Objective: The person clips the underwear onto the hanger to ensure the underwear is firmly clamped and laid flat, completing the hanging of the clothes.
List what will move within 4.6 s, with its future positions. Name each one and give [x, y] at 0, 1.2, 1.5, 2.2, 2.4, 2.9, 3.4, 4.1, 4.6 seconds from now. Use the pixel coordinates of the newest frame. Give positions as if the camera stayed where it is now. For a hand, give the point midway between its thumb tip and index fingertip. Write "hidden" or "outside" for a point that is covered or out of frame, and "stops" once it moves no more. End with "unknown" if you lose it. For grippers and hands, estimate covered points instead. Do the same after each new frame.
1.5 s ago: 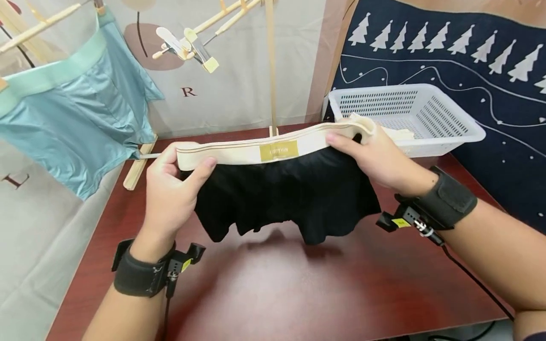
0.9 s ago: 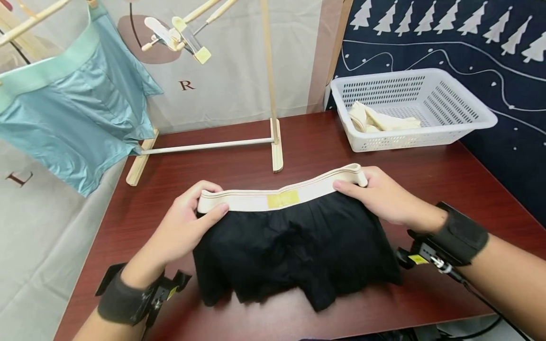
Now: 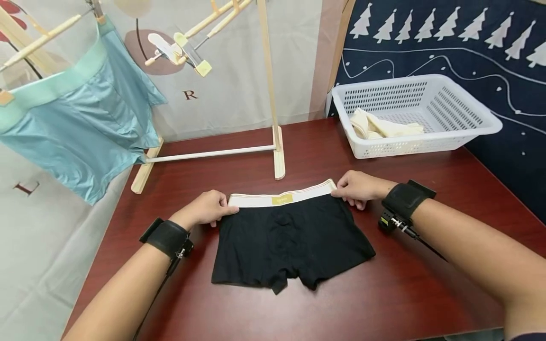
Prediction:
wooden clip hanger: [216, 15] [220, 9] [225, 8] outside [137, 42] [174, 149] [243, 189] [274, 185] [278, 175]
left hand: [230, 214] [182, 35] [195, 42] [123, 48] [116, 90] [143, 179] [206, 210] [242, 197] [247, 179]
right hand: [342, 197] [344, 201] [343, 199] [343, 198] [341, 198] [342, 203] [326, 173] stops

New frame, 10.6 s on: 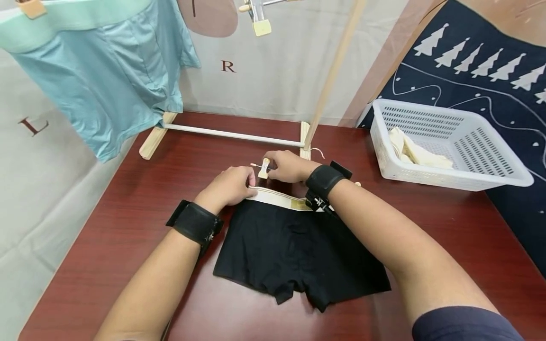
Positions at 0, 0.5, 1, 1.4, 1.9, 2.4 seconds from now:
wooden clip hanger: [271, 170] [290, 175] [294, 175] [293, 175] [294, 175] [288, 176]
left hand: [255, 190] [259, 186] [259, 180] [260, 178] [261, 178] [262, 174]

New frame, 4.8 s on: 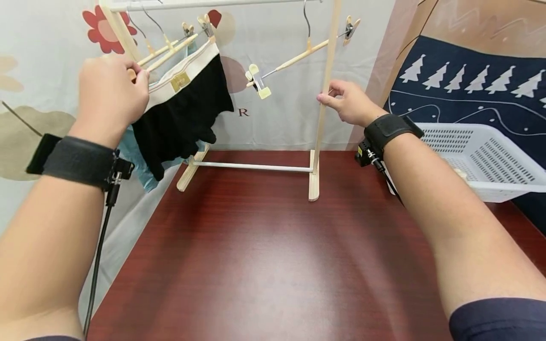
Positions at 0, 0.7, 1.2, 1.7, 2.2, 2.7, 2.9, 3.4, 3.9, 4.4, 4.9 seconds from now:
black boxer briefs with cream waistband: [183, 112] [196, 113] stops
cream boxer briefs: [461, 174] [461, 174] [461, 174] [461, 174] [461, 174] [404, 172] [404, 171] [416, 146] [390, 116] [357, 166] [336, 175]
wooden clip hanger: [173, 52] [183, 57] stops
left hand: [139, 70] [156, 66] [265, 143] [320, 187] [320, 191] [320, 192] [321, 191] [324, 192] [325, 166] [316, 165] [287, 148]
right hand: [323, 98] [323, 99] [322, 97] [329, 91] [400, 148] [405, 171] [408, 171] [443, 123] [420, 79] [366, 137] [354, 162]

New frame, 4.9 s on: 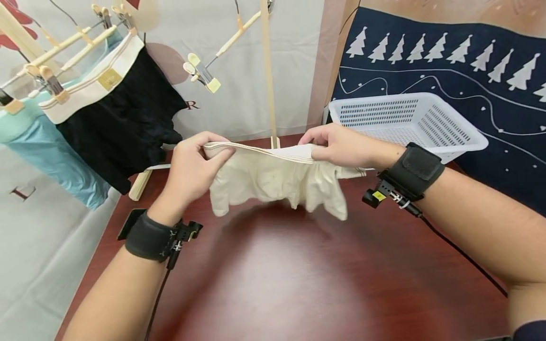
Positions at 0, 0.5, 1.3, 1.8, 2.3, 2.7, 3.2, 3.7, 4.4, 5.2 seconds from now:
cream boxer briefs: [277, 178] [270, 198] [277, 238] [277, 227] [269, 227] [276, 267] [281, 250] [280, 251] [280, 248] [280, 247]
wooden clip hanger: [241, 30] [241, 30] [241, 30] [241, 30] [241, 30] [241, 30] [241, 30] [241, 30] [241, 30] [237, 18]
left hand: [232, 146] [213, 169] [234, 205] [232, 195] [210, 201] [219, 210] [234, 208] [228, 209] [203, 76] [237, 49]
right hand: [307, 152] [316, 189] [318, 202] [316, 191] [327, 187] [326, 200] [331, 203] stops

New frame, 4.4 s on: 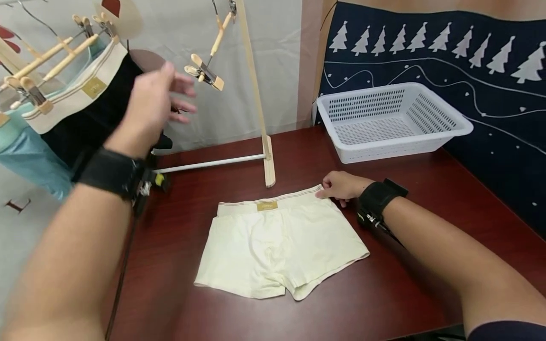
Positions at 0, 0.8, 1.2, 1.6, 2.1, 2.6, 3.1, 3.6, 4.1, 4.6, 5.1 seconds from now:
cream boxer briefs: [276, 244] [275, 243] [280, 242] [285, 246] [288, 245] [288, 245] [288, 245] [288, 245] [303, 241] stops
wooden clip hanger: [221, 32] [217, 18] [173, 37] [192, 156] [263, 208] [272, 185] [273, 184] [259, 186] [272, 184] stops
left hand: [186, 78] [218, 48] [164, 81] [169, 197] [234, 238] [242, 201] [248, 192] [304, 191] [322, 195] stops
right hand: [327, 196] [326, 195] [328, 194] [332, 198] [306, 174] [318, 177] [316, 177] [324, 175] stops

